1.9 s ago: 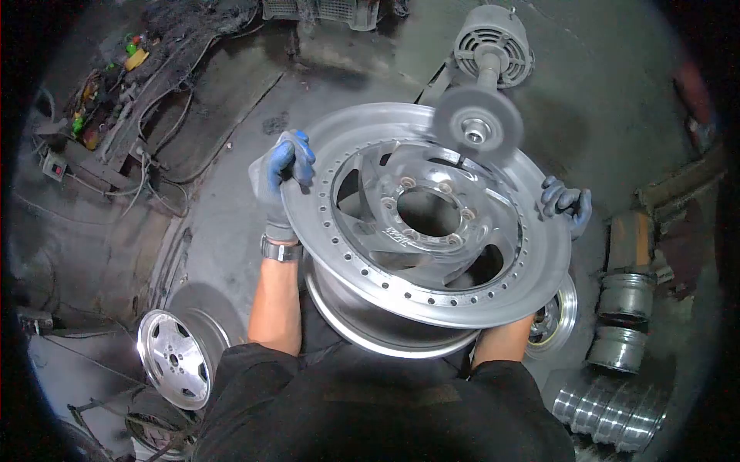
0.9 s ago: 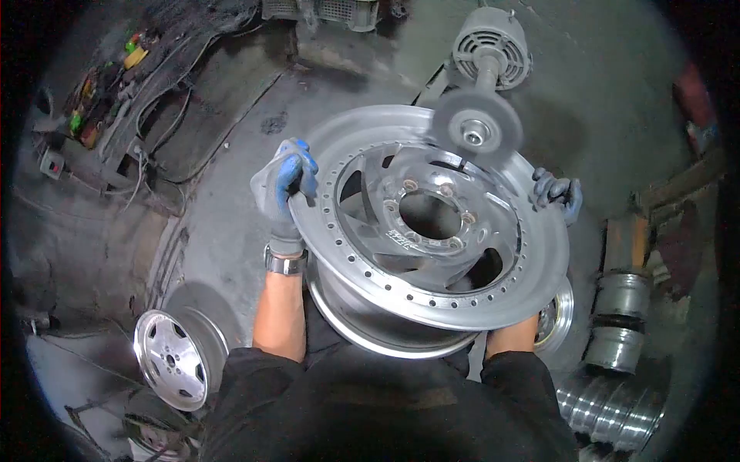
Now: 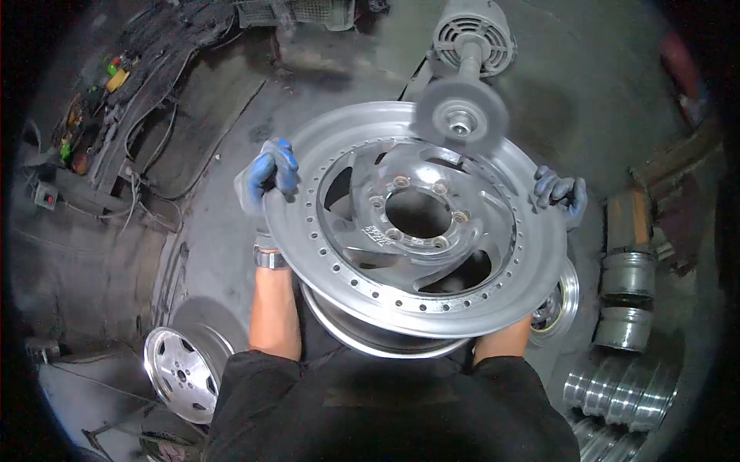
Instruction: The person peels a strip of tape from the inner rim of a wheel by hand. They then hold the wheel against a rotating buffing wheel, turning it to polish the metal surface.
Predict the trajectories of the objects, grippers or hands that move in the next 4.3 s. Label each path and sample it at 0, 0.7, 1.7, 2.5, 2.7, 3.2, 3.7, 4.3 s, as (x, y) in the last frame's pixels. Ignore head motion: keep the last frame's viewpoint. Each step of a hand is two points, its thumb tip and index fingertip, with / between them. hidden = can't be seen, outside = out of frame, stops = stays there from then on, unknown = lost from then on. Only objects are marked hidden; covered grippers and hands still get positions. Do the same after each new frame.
right hand: (581, 182)/(559, 199) (584, 183)/(559, 199) (585, 181)/(562, 201) (574, 166)/(553, 183) (584, 186)/(561, 200) (585, 179)/(562, 193) (584, 178)/(561, 190) (580, 173)/(558, 187)

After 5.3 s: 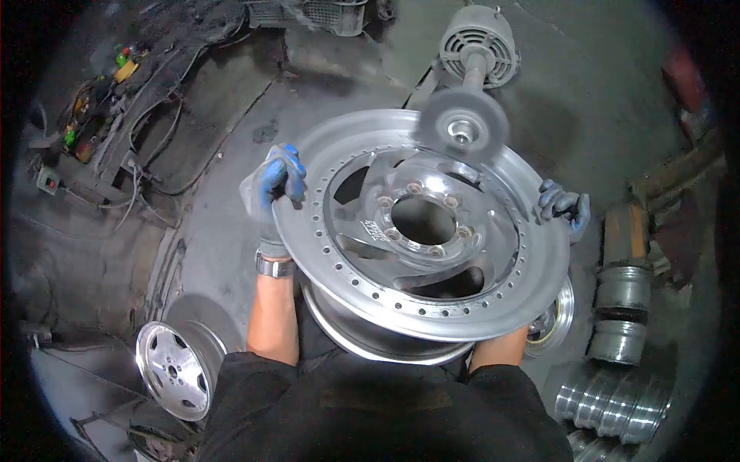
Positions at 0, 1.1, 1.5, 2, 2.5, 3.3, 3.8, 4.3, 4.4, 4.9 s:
silver alloy wheel with riveted rim: (421, 228) (425, 222) (429, 224) (431, 225) (431, 223) stops
left hand: (275, 167)/(294, 185) (289, 162)/(299, 181) (288, 162)/(303, 179) (288, 168)/(303, 184) (294, 159)/(307, 180) (292, 167)/(306, 186) (292, 168)/(306, 183) (294, 176)/(308, 193) (299, 190)/(308, 202) (302, 163)/(314, 182)

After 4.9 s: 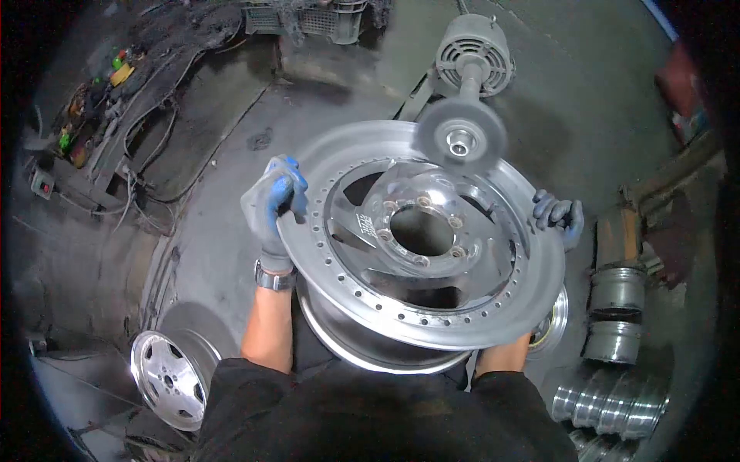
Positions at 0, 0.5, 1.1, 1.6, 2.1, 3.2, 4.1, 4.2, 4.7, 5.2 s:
left hand: (285, 184)/(298, 201) (284, 191)/(296, 206) (283, 201)/(296, 214) (288, 191)/(300, 207) (283, 201)/(297, 214) (284, 185)/(297, 200) (285, 190)/(300, 204) (283, 191)/(297, 207) (285, 190)/(300, 203) (286, 198)/(298, 214)
right hand: (580, 203)/(558, 222) (580, 199)/(559, 213) (575, 196)/(554, 211) (582, 204)/(557, 224) (576, 198)/(554, 218) (586, 221)/(565, 240) (586, 213)/(565, 226) stops

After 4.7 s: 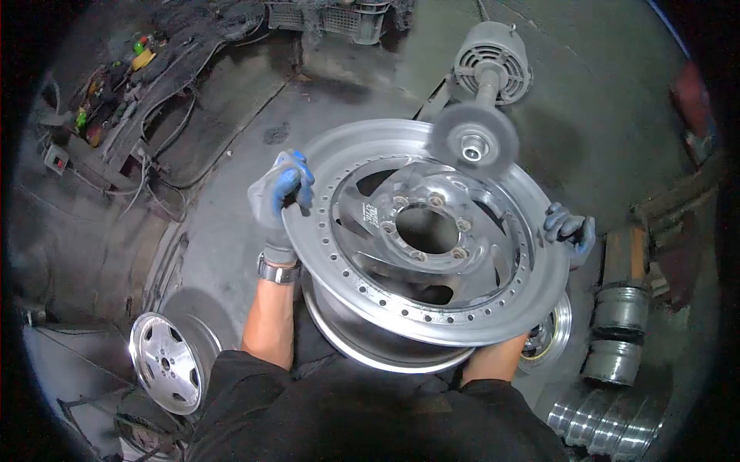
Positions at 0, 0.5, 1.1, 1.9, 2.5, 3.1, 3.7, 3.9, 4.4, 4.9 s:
left hand: (290, 177)/(305, 191) (291, 185)/(302, 201) (295, 193)/(301, 210) (288, 175)/(301, 193) (288, 182)/(301, 196) (289, 181)/(304, 195) (290, 172)/(310, 185) (291, 181)/(307, 197) (289, 185)/(306, 205) (295, 172)/(308, 190)
right hand: (592, 221)/(570, 232) (589, 221)/(568, 231) (577, 198)/(559, 211) (589, 220)/(567, 234) (586, 212)/(566, 228) (584, 208)/(563, 225) (589, 217)/(568, 234) (586, 211)/(567, 227) (584, 210)/(564, 224) (589, 219)/(568, 234)

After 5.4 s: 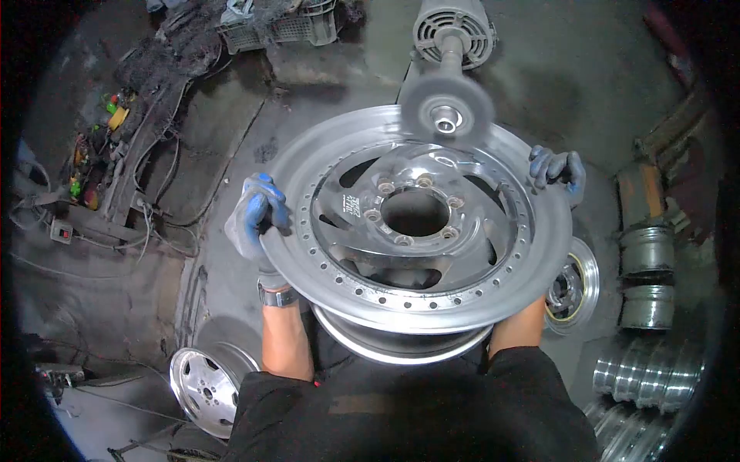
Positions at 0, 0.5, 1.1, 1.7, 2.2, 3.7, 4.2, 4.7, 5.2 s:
silver alloy wheel with riveted rim: (415, 221) (410, 220) (408, 221) (405, 223) (405, 224) (403, 223) (397, 224) (401, 224) (393, 232)
left hand: (257, 201)/(280, 212) (262, 204)/(278, 216) (265, 221)/(281, 228) (258, 202)/(273, 214) (253, 205)/(275, 216) (256, 212)/(274, 220) (254, 204)/(273, 217) (267, 232)/(276, 240) (249, 209)/(267, 221)
right hand: (576, 154)/(559, 175) (576, 158)/(558, 178) (559, 135)/(543, 154) (572, 153)/(556, 182) (570, 151)/(554, 178) (570, 152)/(554, 176) (577, 159)/(559, 183) (562, 140)/(546, 159) (579, 169)/(561, 191)

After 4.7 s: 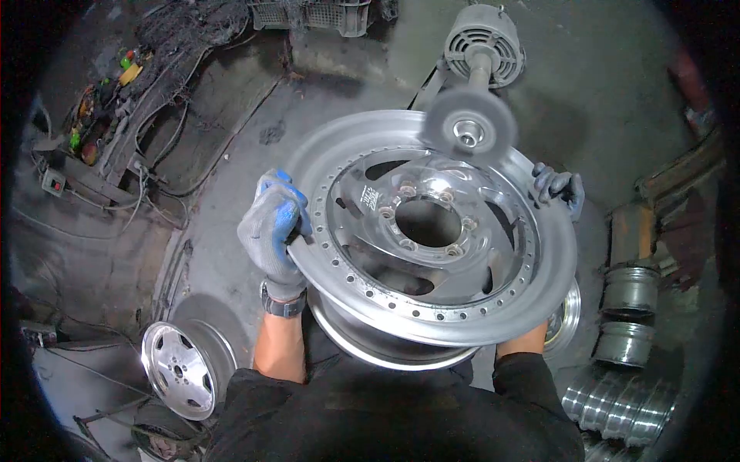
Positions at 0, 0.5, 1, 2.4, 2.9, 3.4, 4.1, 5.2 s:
silver alloy wheel with riveted rim: (427, 230) (420, 237) (425, 234) (428, 238) (410, 223) (407, 227) (426, 243) (429, 242)
polishing compound bar: hidden hidden hidden hidden hidden hidden (575, 167) (536, 140)
left hand: (298, 217)/(301, 226) (277, 189)/(291, 205) (280, 194)/(293, 205) (306, 175)/(310, 185) (302, 178)/(301, 187) (302, 177)/(300, 191) (302, 173)/(303, 192) (300, 171)/(303, 193)
right hand: (578, 176)/(561, 190) (590, 205)/(572, 222) (589, 198)/(570, 213) (533, 268)/(536, 258) (444, 419)/(442, 421) (463, 379)/(457, 381) (584, 156)/(581, 144) (520, 118)/(511, 125)

